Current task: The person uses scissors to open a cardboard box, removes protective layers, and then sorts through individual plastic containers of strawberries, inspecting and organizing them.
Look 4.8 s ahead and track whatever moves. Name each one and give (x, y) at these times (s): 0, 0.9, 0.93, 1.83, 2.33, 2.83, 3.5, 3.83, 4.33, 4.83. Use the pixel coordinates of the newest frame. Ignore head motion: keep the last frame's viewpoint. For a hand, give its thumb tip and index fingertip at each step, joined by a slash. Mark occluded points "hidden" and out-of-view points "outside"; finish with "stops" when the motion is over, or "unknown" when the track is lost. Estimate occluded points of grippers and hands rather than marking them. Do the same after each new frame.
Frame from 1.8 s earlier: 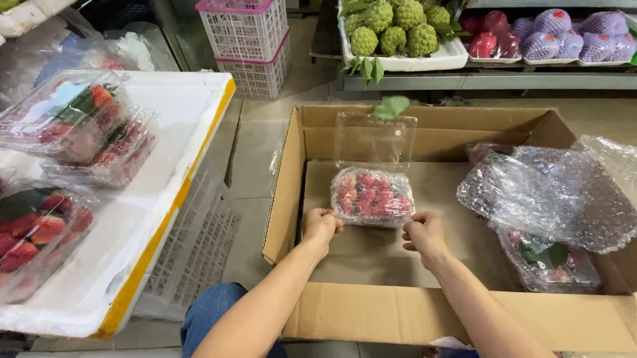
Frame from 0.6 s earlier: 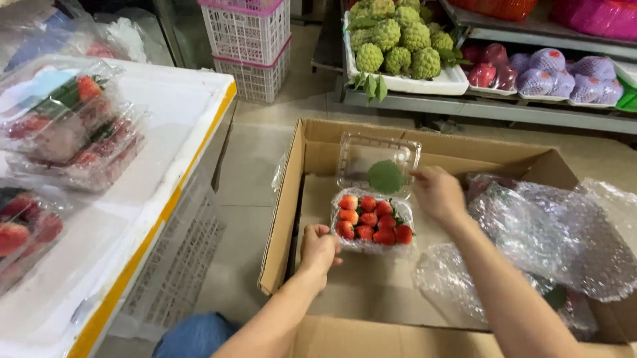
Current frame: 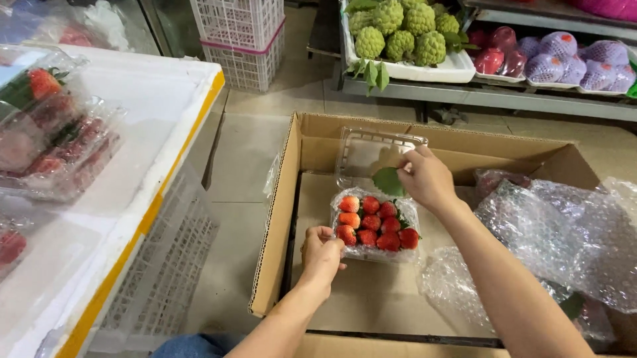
clear strawberry clamshell container: (375, 221) (378, 221) (377, 222) (378, 226) (385, 228) (328, 227) outside outside hidden hidden
green strawberry leaf: (389, 181) (403, 221) (403, 221) (399, 223) (401, 227) (351, 228) outside hidden hidden hidden
small bubble wrap sheet: (454, 286) (454, 286) (454, 286) (454, 286) (454, 286) (454, 286) (454, 286) (454, 286) (454, 286) (313, 206)
large bubble wrap sheet: (562, 241) (562, 241) (562, 241) (562, 241) (562, 241) (562, 241) (562, 241) (562, 241) (575, 238) (355, 193)
left hand: (338, 249)/(332, 235) (332, 232)/(326, 233) (329, 229)/(326, 232) (335, 243)/(330, 232) (339, 256)/(344, 256) (236, 329)/(231, 315) outside outside (377, 261)/(375, 261) (396, 259)/(391, 252)
right hand: (401, 172)/(400, 171) (459, 154)/(433, 165) (463, 152)/(434, 161) (425, 264)/(426, 245) (430, 256)/(429, 255) (385, 269)/(386, 269) (41, 315)/(44, 284) (459, 253)/(459, 232) (520, 279)/(535, 246) (389, 259)/(385, 229)

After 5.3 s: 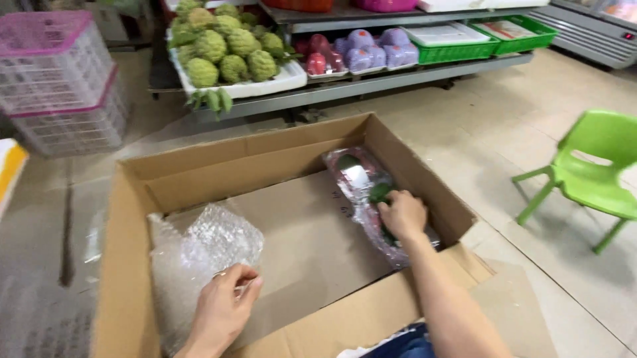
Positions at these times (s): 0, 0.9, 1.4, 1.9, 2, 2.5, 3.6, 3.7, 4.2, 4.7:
clear strawberry clamshell container: (398, 231) (384, 230) (264, 251) (268, 245) (268, 245) (268, 243) (259, 253) (265, 250) stops
light green leaf: (380, 194) (205, 231) stops
dark green strawberry leaf: hidden hidden (283, 253) (262, 252) (260, 251) (259, 251) (195, 239) stops
small bubble wrap sheet: hidden hidden hidden (228, 257) (227, 257) (229, 253) (233, 244) (233, 244) (252, 251) (133, 219)
left hand: (256, 283)/(255, 281) (256, 282)/(256, 280) (239, 273)/(226, 257) (227, 286)/(218, 275) (227, 283)/(217, 274) (232, 279)/(223, 276) (220, 288)/(214, 282) (222, 288)/(213, 281) (228, 270)/(210, 242) (136, 225)/(137, 224)
right hand: (381, 205)/(386, 201) (357, 238)/(380, 197) (290, 260)/(293, 215) (316, 268)/(321, 248) (313, 263)/(320, 244) (311, 261)/(317, 251) (295, 206)/(298, 198) (295, 194)/(303, 179) (298, 201)/(311, 179) (300, 203)/(309, 184)

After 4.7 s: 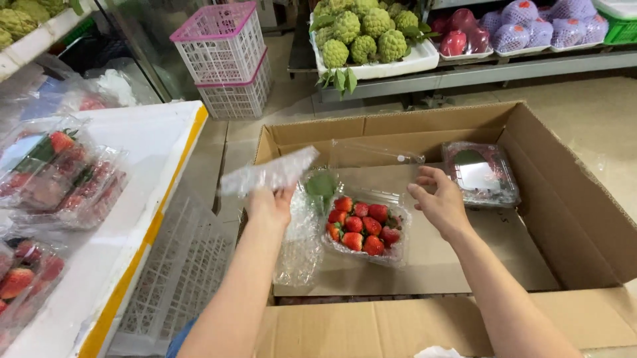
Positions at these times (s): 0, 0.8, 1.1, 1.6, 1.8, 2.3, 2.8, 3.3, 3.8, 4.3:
clear strawberry clamshell container: (365, 225) (363, 226) (376, 233) (369, 230) (371, 230) (361, 231) (356, 228) (359, 229) (359, 219) (364, 196)
dark green strawberry leaf: (321, 185) (322, 189) (387, 204) (396, 233) (392, 235) (387, 235) (382, 232) (382, 232) (381, 221) (382, 194)
small bubble wrap sheet: (269, 172) (318, 161) (313, 169) stops
left hand: (269, 178)/(269, 178) (313, 188)/(316, 185) (366, 207)/(372, 205) (375, 231)/(388, 235) (358, 230)/(388, 227) (298, 213)/(303, 212) (315, 238)/(315, 226) (314, 240)/(312, 227) (315, 234)/(313, 232) (338, 225)/(316, 218)
right hand: (410, 187)/(423, 170) (409, 186)/(418, 172) (410, 184)/(420, 173) (411, 185)/(419, 173) (414, 191)/(421, 172) (424, 250)/(401, 231) (403, 263)/(391, 239) (398, 265)/(399, 262) (398, 247)/(400, 243) (490, 180)/(503, 200)

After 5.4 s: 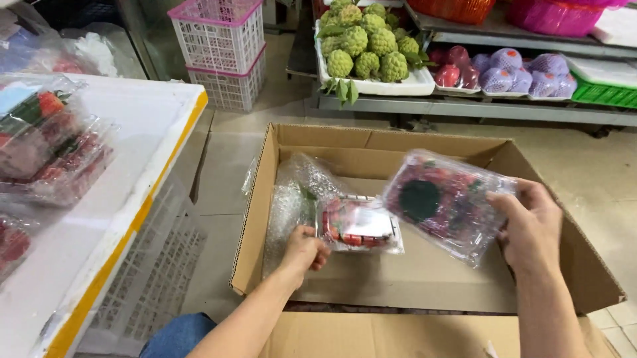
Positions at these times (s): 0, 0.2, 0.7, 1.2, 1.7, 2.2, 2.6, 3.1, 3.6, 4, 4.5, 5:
clear strawberry clamshell container: (358, 224) (361, 252) stops
clear strawberry clamshell container: (448, 205) (379, 214) (368, 209) (366, 211) stops
dark green serrated leaf: (419, 200) (362, 216) (359, 208) (357, 210) (355, 208) (355, 208) (357, 206) (346, 213) (319, 175) (295, 174) (314, 196) (370, 274)
small bubble wrap sheet: (453, 207) (389, 212) (380, 213) (381, 214) (379, 213) (381, 211) (383, 198) (378, 185) (397, 189) (377, 175) (480, 81) (462, 243)
left hand: (321, 246)/(317, 233) (307, 220)/(310, 219) (323, 230)/(314, 218) (325, 235)/(317, 225) (327, 236)/(322, 232) (334, 235)/(316, 211) (353, 214)/(352, 205) (343, 214)/(342, 195) (309, 190)/(295, 174) (280, 181)/(277, 178) (305, 199)/(299, 187) (370, 264)/(367, 238)
right hand: (488, 197)/(498, 186) (420, 197)/(420, 186) (414, 242)/(419, 229) (404, 250)/(411, 241) (408, 243)/(423, 227) (414, 223)/(414, 217) (409, 213)/(408, 208) (384, 208)/(383, 205) (417, 195)/(416, 191) (381, 157)/(383, 151) (511, 137)/(522, 125) (378, 264)/(373, 247)

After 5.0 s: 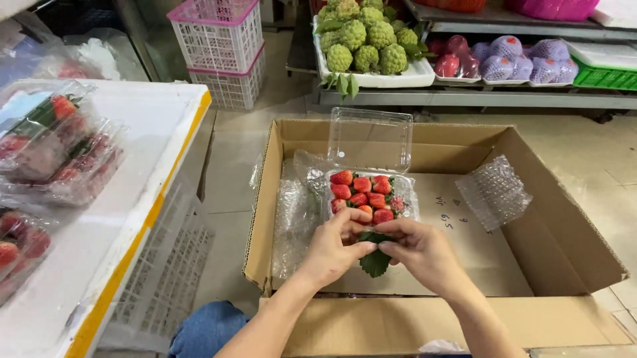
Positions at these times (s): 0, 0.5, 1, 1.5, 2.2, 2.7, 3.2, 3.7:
dark green serrated leaf: (375, 255) (400, 206) (404, 207) (404, 207) (401, 208) stops
left hand: (374, 245)/(371, 221) (335, 209)/(331, 201) (309, 198)/(307, 197) (315, 194)/(319, 199) (328, 217)/(327, 218) stops
right hand: (382, 246)/(377, 230) (407, 199)/(410, 188) (442, 133)/(420, 148) (405, 205)/(407, 191) (419, 231)/(417, 229) stops

